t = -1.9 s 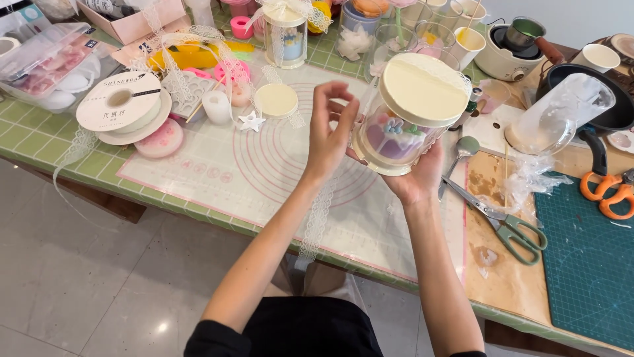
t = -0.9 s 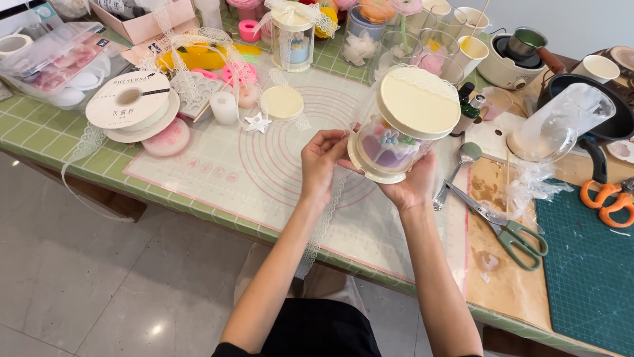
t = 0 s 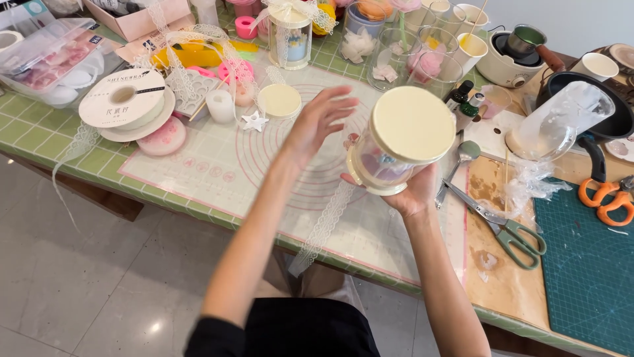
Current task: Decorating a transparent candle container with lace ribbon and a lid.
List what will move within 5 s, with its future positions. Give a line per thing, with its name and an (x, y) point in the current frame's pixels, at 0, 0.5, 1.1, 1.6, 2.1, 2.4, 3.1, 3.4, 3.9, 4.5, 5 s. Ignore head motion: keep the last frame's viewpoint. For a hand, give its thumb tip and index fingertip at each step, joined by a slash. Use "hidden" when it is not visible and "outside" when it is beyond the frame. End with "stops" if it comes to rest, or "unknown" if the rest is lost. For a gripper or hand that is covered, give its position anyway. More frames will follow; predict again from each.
clear candle container with cream lid: (399, 141) (374, 159) (376, 158) (378, 158) (399, 135) (400, 129) (401, 133) (400, 131) (403, 117) (404, 101) (405, 97)
white lace ribbon strip: (332, 210) (375, 110) (406, 102) (421, 108) (449, 110) (454, 108) (437, 92) (425, 94) (421, 88) (418, 72) (422, 66)
left hand: (337, 102)/(348, 94) (387, 103)/(400, 82) (401, 115)/(428, 79) (432, 131)/(448, 100) (423, 122)/(384, 44) (388, 125)/(350, 53) (435, 75)/(410, 91) (428, 76)/(406, 91) (430, 118)/(412, 79) (422, 161)/(349, 84) (404, 160)/(365, 92)
right hand: (428, 135)/(380, 120) (402, 152)/(360, 142) (407, 149)/(361, 139) (415, 150)/(367, 136) (430, 145)/(390, 124) (432, 141)/(391, 117) (429, 140)/(389, 117) (427, 140)/(393, 116) (427, 137)/(398, 116) (430, 133)/(402, 110) (428, 128)/(405, 107)

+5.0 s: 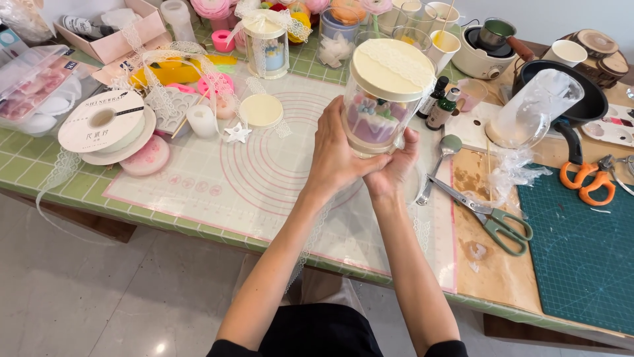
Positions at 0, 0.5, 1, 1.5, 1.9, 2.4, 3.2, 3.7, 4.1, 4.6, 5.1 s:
clear candle container with cream lid: (383, 98) (375, 87) (367, 84) (365, 69) (362, 68) (373, 72) (393, 67) (406, 35) (444, 23) (494, 6) (453, 30)
white lace ribbon strip: (398, 65) (391, 51) (386, 46) (402, 54) (395, 74) (408, 65) (433, 65) (387, 102) (351, 98) (356, 104) (409, 128)
left hand: (388, 160)/(343, 95) (382, 146)/(337, 85) (380, 143)/(336, 86) (378, 134)/(334, 74) (372, 126)/(330, 60) (378, 137)/(339, 71) (395, 142)/(351, 58) (396, 70)/(336, 15) (351, 116)/(359, 126) (316, 162)/(320, 143) (405, 155)/(392, 119)
right hand: (409, 127)/(386, 107) (400, 130)/(377, 109) (413, 148)/(360, 142) (411, 115)/(391, 107) (386, 125)/(382, 122) (406, 111)/(369, 93) (410, 106)/(372, 85) (458, 33)/(405, 10) unknown

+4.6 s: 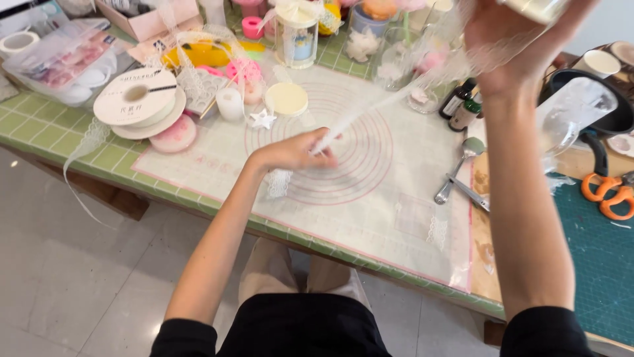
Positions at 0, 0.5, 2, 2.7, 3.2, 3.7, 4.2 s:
clear candle container with cream lid: (535, 8) (492, 29) (433, 81) (431, 91) (459, 105) (468, 128) (450, 136)
white lace ribbon strip: (381, 99) (436, 125) (399, 157) (389, 167) (394, 174) (397, 186) (388, 190)
left hand: (335, 155)/(340, 137) (429, 153)/(419, 115) (421, 157)/(417, 143) (416, 156)/(408, 143) (386, 155)/(382, 147) (382, 148)/(397, 148) (388, 149)/(398, 153)
right hand: outside (524, 72)/(451, 24) (457, 118)/(403, 91) (456, 133)/(405, 100) (484, 147)/(410, 101) (494, 175)/(419, 115) (478, 179)/(412, 117)

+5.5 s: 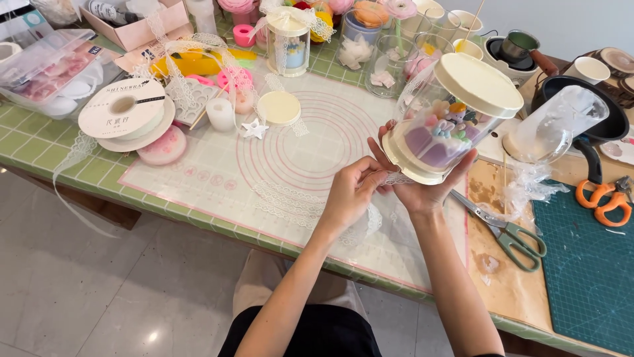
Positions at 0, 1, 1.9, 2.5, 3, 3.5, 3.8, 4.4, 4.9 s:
clear candle container with cream lid: (448, 121) (435, 133) (414, 149) (411, 151) (411, 148) (403, 152) (400, 148) (403, 145) (409, 141)
white lace ribbon strip: (392, 178) (354, 144) (332, 188) (388, 99) (383, 101) (410, 96) (413, 96) (427, 132) (434, 105)
left hand: (385, 172)/(386, 174) (358, 149)/(355, 144) (354, 147)/(351, 139) (366, 141)/(381, 136) (362, 125)/(382, 106) (404, 125)/(418, 92) (400, 155)/(433, 91) (403, 154)/(436, 113) (413, 144)/(423, 112)
right hand: (480, 155)/(409, 117) (468, 158)/(388, 124) (450, 159)/(378, 131) (447, 160)/(375, 140) (447, 164)/(384, 138) (437, 169)/(381, 140) (432, 171)/(382, 139) (437, 161)/(386, 139) (439, 154)/(399, 134)

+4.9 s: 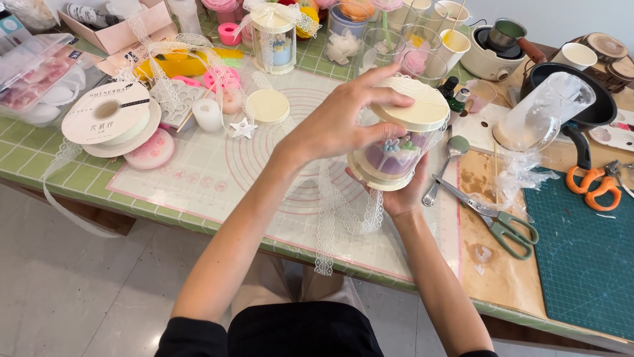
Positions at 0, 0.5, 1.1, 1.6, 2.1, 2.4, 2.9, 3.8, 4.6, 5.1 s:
clear candle container with cream lid: (399, 136) (404, 127) (439, 104) (409, 121) (367, 129) (357, 135) (334, 136) (396, 101) (357, 127) (315, 150)
white lace ribbon strip: (421, 99) (422, 96) (380, 175) (345, 169) (394, 102) (386, 109) (364, 112) (444, 88) (399, 111) (353, 137)
left hand: (401, 139)/(411, 106) (401, 133)/(403, 88) (381, 193)/(387, 185) (361, 157)/(367, 164) (322, 160)/(323, 158) (317, 165)/(316, 163) (316, 171)/(312, 166) (353, 138)/(349, 133) (326, 154)/(317, 155) (290, 171)/(281, 172)
right hand: (430, 147)/(391, 129) (434, 141)/(398, 119) (472, 131)/(413, 100) (444, 141)/(395, 113) (391, 156)/(363, 133) (378, 163)/(360, 136) (369, 159)/(363, 126) (408, 142)/(410, 109) (371, 163)/(375, 125) (325, 180)/(323, 156)

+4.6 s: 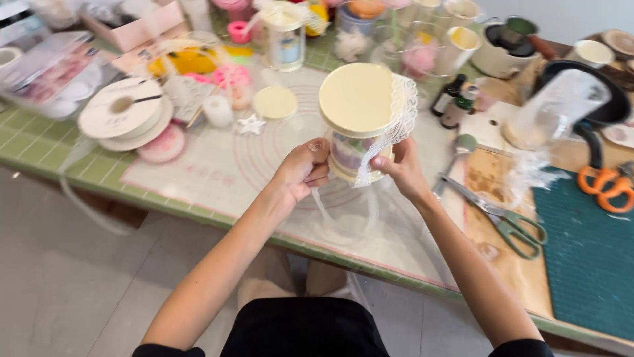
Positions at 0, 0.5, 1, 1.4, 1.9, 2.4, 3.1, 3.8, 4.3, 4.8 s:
clear candle container with cream lid: (359, 125) (317, 148) (324, 157) (329, 162) stops
white lace ribbon strip: (401, 109) (355, 135) (361, 161) (335, 198) (341, 206) (366, 153) (375, 145) (378, 149) (359, 140) (355, 147)
left hand: (328, 152)/(319, 153) (292, 169)/(283, 170) (295, 175)/(291, 174) (297, 169)/(293, 173) (297, 169)/(297, 178) (288, 184)/(286, 150) (329, 185)/(318, 118) (331, 185)/(328, 127) (333, 165)/(328, 120) (350, 179)/(326, 126)
right hand: (373, 161)/(377, 123) (326, 179)/(325, 154) (334, 192)/(332, 156) (333, 198)/(328, 165) (334, 201)/(334, 152) (338, 200)/(341, 147) (379, 180)/(361, 134) (389, 137)/(378, 144) (364, 144)/(355, 138) (370, 142)/(347, 145)

